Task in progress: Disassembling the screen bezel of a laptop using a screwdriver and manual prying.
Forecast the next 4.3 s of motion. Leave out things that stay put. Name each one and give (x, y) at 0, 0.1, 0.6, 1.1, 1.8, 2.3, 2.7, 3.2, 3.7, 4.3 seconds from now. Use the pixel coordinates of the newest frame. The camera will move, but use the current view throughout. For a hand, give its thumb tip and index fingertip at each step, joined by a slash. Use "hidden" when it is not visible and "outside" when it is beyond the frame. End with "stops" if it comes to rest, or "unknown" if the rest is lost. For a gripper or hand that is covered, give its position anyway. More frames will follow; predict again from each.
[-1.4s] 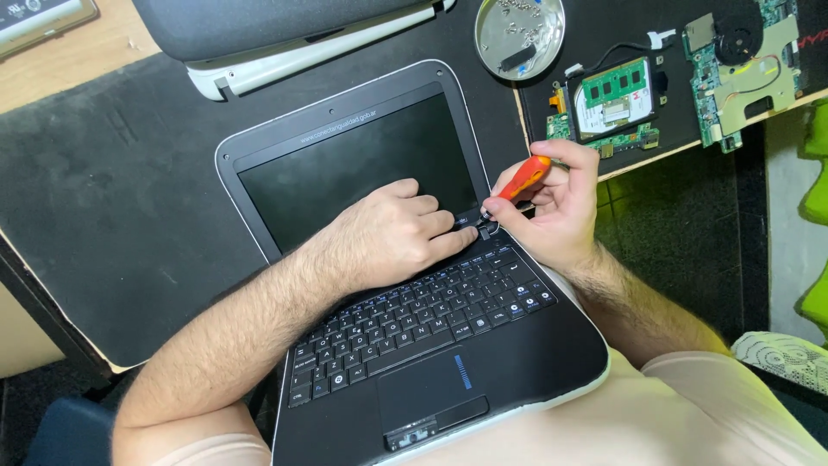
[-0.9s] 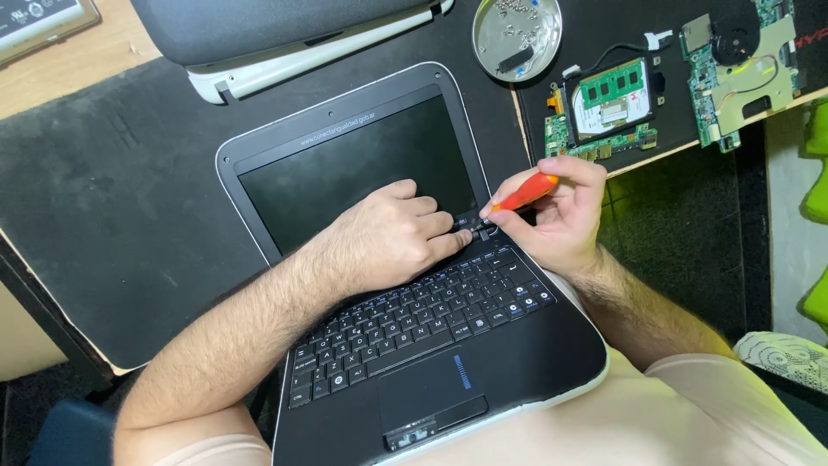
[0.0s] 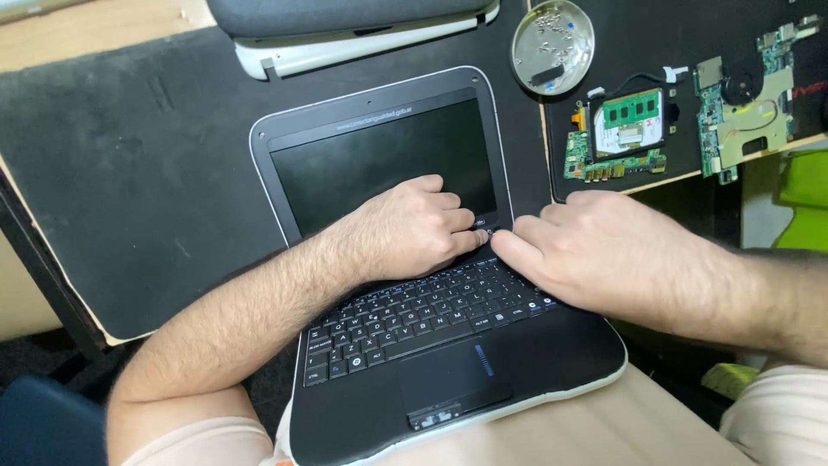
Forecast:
red and orange screwdriver: (509, 233) (505, 236) (500, 239) hidden hidden hidden hidden hidden (513, 233) (605, 247)
left hand: (469, 238)/(477, 236) (467, 238)/(483, 234) (466, 237)/(479, 237) (463, 241)/(482, 236) (459, 247)/(481, 238) (459, 246)/(480, 239) (459, 246)/(477, 238) (459, 246)/(473, 240) (451, 243)/(453, 244) (311, 400)/(296, 386)
right hand: (543, 239)/(543, 257) (505, 255)/(554, 250) (511, 256)/(544, 246) (543, 246)/(543, 249) (526, 256)/(536, 241) (531, 253)/(531, 228) (545, 229)/(543, 251) (525, 237)/(535, 261) (521, 245)/(524, 236) (597, 328)/(579, 269)

